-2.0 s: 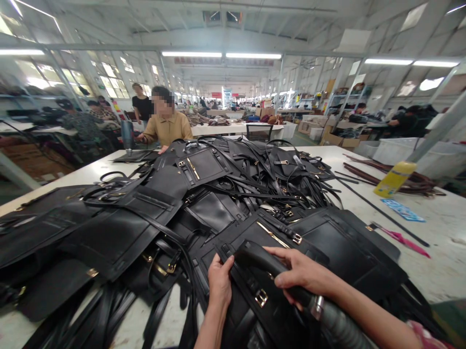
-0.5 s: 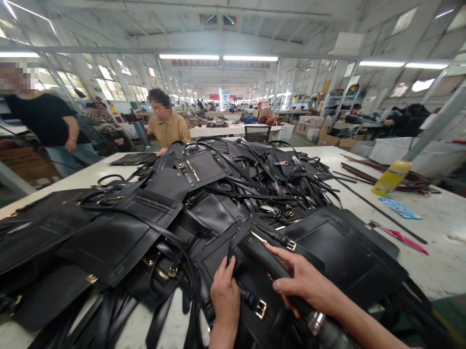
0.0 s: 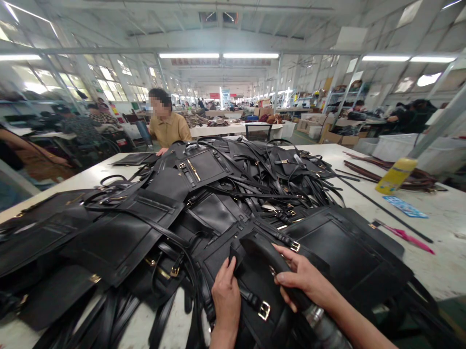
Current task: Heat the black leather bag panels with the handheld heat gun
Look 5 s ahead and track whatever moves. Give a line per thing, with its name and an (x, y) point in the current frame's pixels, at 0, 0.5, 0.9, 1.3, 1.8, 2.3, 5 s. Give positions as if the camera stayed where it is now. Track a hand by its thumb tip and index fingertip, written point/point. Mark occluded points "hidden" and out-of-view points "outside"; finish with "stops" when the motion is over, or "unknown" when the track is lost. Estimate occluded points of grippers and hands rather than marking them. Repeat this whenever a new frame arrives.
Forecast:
black heat gun with hose: (279, 269) (330, 282) (285, 277) (273, 252) (303, 258) (417, 287) (308, 238)
black leather bag panel: (255, 289) (243, 296) (243, 296) (248, 300) (257, 295) hidden (254, 263)
left hand: (230, 274)/(234, 258) (199, 294)/(193, 269) (233, 250)/(236, 246) (231, 254)/(235, 245) (253, 268)/(250, 267) unknown
right hand: (279, 280)/(271, 245) (335, 302)/(321, 257) (296, 302)/(279, 256) (273, 266)/(265, 231) (305, 280)/(294, 233) (426, 304)/(401, 258) (308, 245)/(299, 221)

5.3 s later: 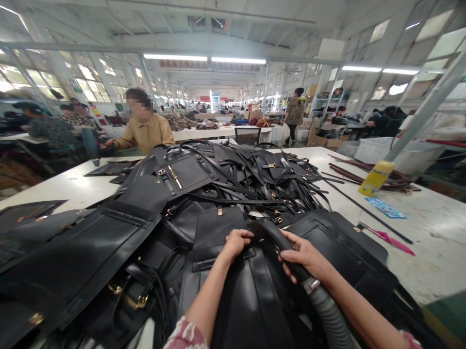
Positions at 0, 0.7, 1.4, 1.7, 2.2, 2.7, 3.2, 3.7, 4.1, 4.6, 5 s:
black heat gun with hose: (284, 247) (287, 272) (270, 261) (256, 241) (201, 288) (227, 286) (201, 285) (198, 273) (195, 286) (230, 296) (216, 293)
black leather bag panel: (237, 286) (235, 293) (224, 292) (223, 299) (216, 318) (214, 320) (207, 330) (204, 331) (208, 324) (214, 314) (210, 320)
right hand: (283, 256)/(276, 231) (294, 289)/(277, 253) (264, 259)/(262, 238) (245, 244)/(250, 221) (193, 301)/(195, 260) (221, 299)/(220, 259) (191, 301)/(192, 259) (187, 287)/(195, 247) (188, 312)/(191, 263) (225, 320)/(223, 269) (213, 313)/(209, 266)

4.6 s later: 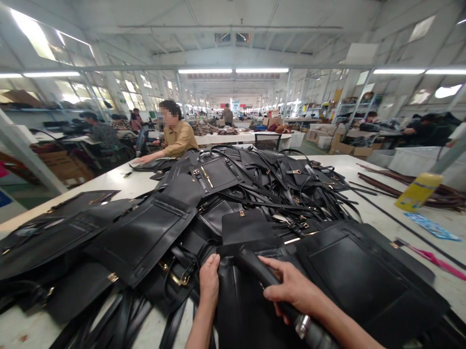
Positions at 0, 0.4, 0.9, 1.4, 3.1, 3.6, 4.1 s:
black heat gun with hose: (268, 278) (256, 273) (253, 267) (324, 256) hidden hidden (305, 305)
black leather bag panel: (248, 296) (245, 299) (247, 301) (258, 286) (270, 299) (261, 288) (252, 278)
left hand: (221, 255)/(221, 254) (223, 257)/(220, 247) (224, 257)/(216, 244) (230, 256)/(222, 243) outside/(232, 348) unknown
right hand: (267, 294)/(258, 256) (257, 286)/(247, 251) (253, 277)/(249, 245) (323, 262)/(317, 236) unknown

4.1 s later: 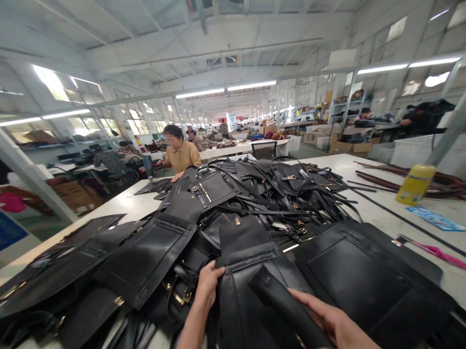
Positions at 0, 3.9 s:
black leather bag panel: (251, 291) (296, 300)
left hand: (229, 269)/(228, 260) (255, 283)/(253, 278)

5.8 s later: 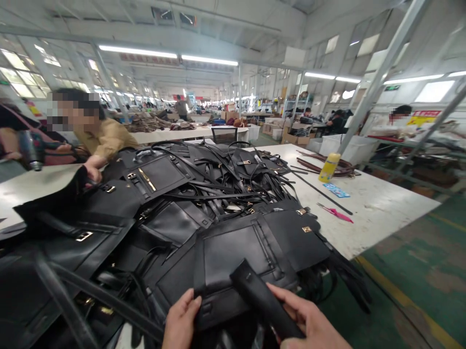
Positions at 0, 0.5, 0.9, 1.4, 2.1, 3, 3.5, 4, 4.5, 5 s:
black heat gun with hose: (268, 305) (301, 306) (289, 297) (272, 237) (266, 239) (260, 235) (268, 224) (263, 229) (302, 226) (326, 260)
black leather bag panel: (237, 260) (232, 260) (232, 260) (232, 260) (244, 254) (241, 260) (244, 258) (243, 257) (202, 222) (218, 277)
left hand: (198, 296)/(199, 292) (263, 303)/(258, 267) (258, 299)/(251, 266) (260, 277)/(253, 262) (245, 219)/(246, 223) (240, 224)/(244, 217) (239, 224)/(244, 218) (240, 225)/(245, 218) (212, 180)/(215, 177) (253, 301)/(261, 286)
right hand: outside/(262, 288) (313, 343)/(290, 290) (304, 333)/(280, 282) (265, 236)/(266, 216) (266, 250)/(264, 228) (262, 246)/(260, 230) (266, 228)/(267, 214) (259, 230)/(257, 216) (298, 229)/(301, 212) (331, 285)/(329, 251)

